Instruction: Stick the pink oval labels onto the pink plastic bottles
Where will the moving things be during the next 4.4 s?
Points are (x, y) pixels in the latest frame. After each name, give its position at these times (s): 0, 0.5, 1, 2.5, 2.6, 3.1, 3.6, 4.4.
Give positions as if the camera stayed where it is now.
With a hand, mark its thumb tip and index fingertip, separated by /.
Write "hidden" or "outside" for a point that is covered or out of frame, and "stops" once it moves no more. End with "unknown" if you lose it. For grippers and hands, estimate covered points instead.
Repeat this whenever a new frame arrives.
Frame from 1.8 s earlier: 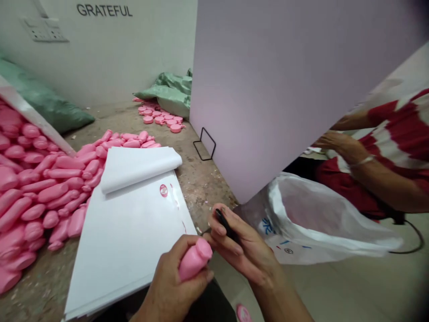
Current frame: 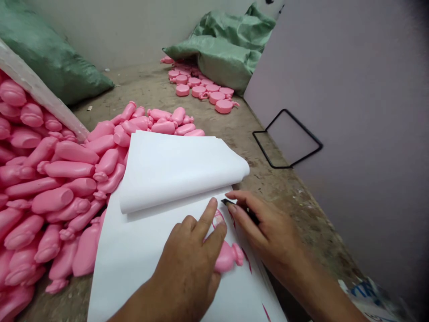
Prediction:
black pointed hand tool: (241, 209) (243, 194) (284, 207) (236, 214) (236, 214) hidden hidden hidden
pink plastic bottle: (225, 258) (227, 259) (224, 256) (227, 253) (221, 243) (186, 204) outside outside
pink oval label: (218, 219) (218, 219) (218, 219) (217, 219) (217, 216) (240, 245) hidden outside
left hand: (203, 262)/(222, 225) (199, 264)/(223, 229) (201, 260)/(222, 226) (207, 264)/(223, 223) (208, 257)/(226, 226) (201, 206)/(198, 199) outside/(190, 309) outside
right hand: (232, 205)/(223, 199) (222, 197)/(227, 202) (263, 205)/(256, 189) (225, 207)/(226, 212) (223, 207)/(226, 213) (246, 220)/(264, 238) unknown

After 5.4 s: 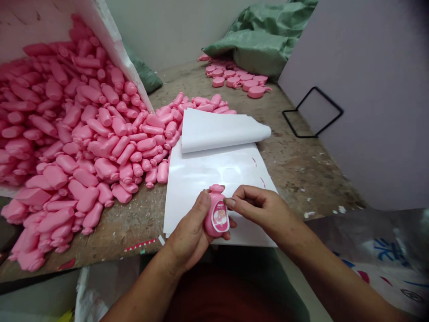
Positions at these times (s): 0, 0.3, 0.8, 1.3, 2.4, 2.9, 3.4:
black pointed hand tool: hidden hidden hidden hidden (241, 205) (222, 195) (240, 225)
pink plastic bottle: (215, 213) (215, 213) (216, 215) (216, 216) (217, 225) (176, 241) hidden
pink oval label: (220, 216) (219, 218) (221, 215) (221, 219) (219, 230) (175, 243) hidden
left hand: (209, 188)/(223, 190) (219, 194)/(224, 191) (222, 203)/(224, 192) (227, 216)/(222, 192) (238, 248)/(224, 197) (172, 226)/(188, 214) (105, 273)/(112, 260)
right hand: (224, 198)/(239, 211) (223, 199)/(239, 211) (223, 199)/(238, 211) (221, 201)/(235, 211) (216, 212)/(222, 211) (217, 198)/(217, 200) (227, 234)/(224, 218)

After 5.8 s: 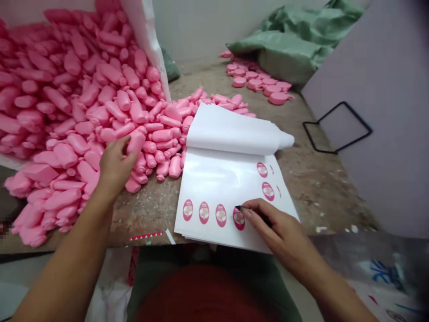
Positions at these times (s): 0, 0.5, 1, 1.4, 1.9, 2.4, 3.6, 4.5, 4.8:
black pointed hand tool: (255, 214) (243, 215) (240, 213) (246, 215) (245, 217) (251, 219) (254, 222) hidden hidden
pink plastic bottle: (135, 144) (208, 190) (207, 191) (203, 187) (204, 189) (202, 191) (204, 205) (217, 215) (217, 214)
left hand: (144, 153)/(143, 140) (215, 191)/(209, 179) (210, 185)/(211, 179) (204, 182)/(204, 179) (206, 185)/(204, 183) (207, 186)/(205, 180) (228, 216)/(211, 192) (205, 186)/(223, 194) (207, 186)/(222, 192)
right hand: (243, 208)/(240, 214) (235, 209)/(231, 211) (232, 207)/(231, 210) (236, 210)/(234, 213) (234, 210)/(232, 214) (231, 211)/(246, 225) (238, 217)/(238, 220) (229, 211)/(237, 220) (227, 208)/(235, 218)

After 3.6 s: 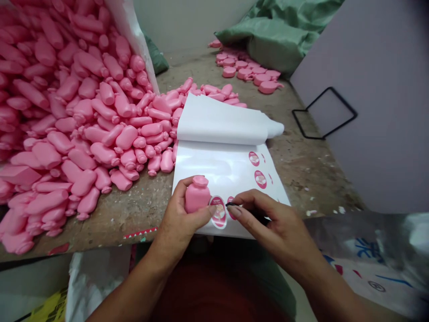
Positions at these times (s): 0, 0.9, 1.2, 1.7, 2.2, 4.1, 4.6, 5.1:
black pointed hand tool: (247, 210) hidden hidden hidden hidden (262, 200) (241, 201) (223, 201)
pink plastic bottle: (197, 197) (209, 206) (210, 204) (211, 204) (211, 204) (120, 273) hidden hidden
pink plastic bottle: (121, 180) (121, 180) (121, 180) (121, 180) (121, 180) (121, 180) (119, 183) (139, 179)
left hand: (220, 205)/(203, 183) (196, 177)/(215, 184) (197, 176)/(214, 182) (193, 179)/(214, 182) (203, 183)/(214, 182) (129, 284)/(142, 245) (118, 184)/(129, 176) (142, 184)/(138, 180)
right hand: (231, 206)/(232, 210) (221, 201)/(230, 210) (219, 198)/(228, 207) (220, 197)/(227, 208) (220, 197)/(227, 208) (253, 182)/(246, 186) unknown

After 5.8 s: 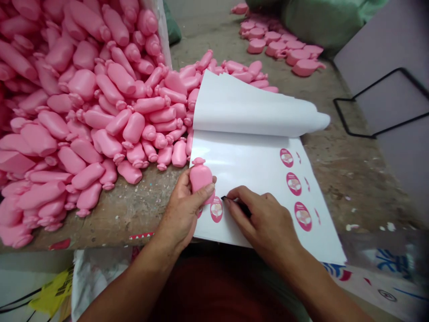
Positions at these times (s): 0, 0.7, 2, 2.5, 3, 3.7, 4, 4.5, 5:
black pointed hand tool: (239, 205) (237, 206) hidden hidden hidden hidden (278, 213) (268, 204) hidden
pink plastic bottle: (200, 178) (200, 182) (232, 224) (231, 222) (229, 222) (228, 221) (232, 224) (215, 244) hidden
pink oval label: (217, 209) (216, 210) (232, 222) (232, 222) (232, 223) (232, 225) (232, 229) (213, 245) hidden
left hand: (218, 182)/(203, 167) (215, 183)/(201, 167) (215, 187)/(239, 189) (216, 190)/(236, 188) (218, 192)/(234, 188) (253, 235)/(237, 192) (268, 259)/(236, 193) (228, 285)/(221, 220) (128, 177)/(131, 166)
right hand: (229, 199)/(229, 204) (222, 199)/(232, 206) (240, 209)/(245, 217) (239, 210)/(246, 219) (239, 209)/(248, 221) (238, 211)/(245, 218) (246, 210)/(251, 200) (242, 203)/(249, 203) unknown

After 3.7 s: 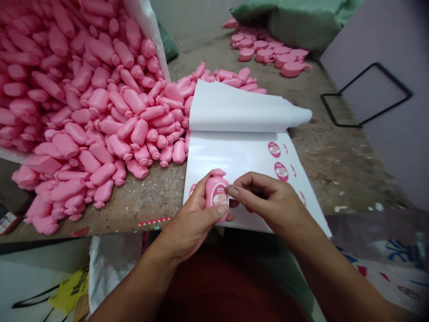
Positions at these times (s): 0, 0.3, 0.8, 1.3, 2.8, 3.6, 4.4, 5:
black pointed hand tool: hidden (257, 188) (248, 182) hidden (218, 191) (221, 192) (222, 193) (221, 202)
pink plastic bottle: (216, 195) (219, 198) (206, 213) hidden hidden hidden hidden hidden
pink oval label: (220, 199) (220, 203) (206, 217) hidden hidden hidden hidden hidden
pink plastic bottle: (137, 168) (137, 168) (137, 168) (138, 172) (200, 161) stops
left hand: (234, 203)/(224, 175) (245, 219)/(225, 177) (216, 241)/(213, 200) (136, 172)/(138, 164) (207, 162)/(204, 152) (206, 162)/(204, 150) (206, 162)/(204, 148) (203, 160)/(205, 151)
right hand: (223, 187)/(232, 196) (231, 188)/(237, 182) (227, 181)/(235, 184) unknown

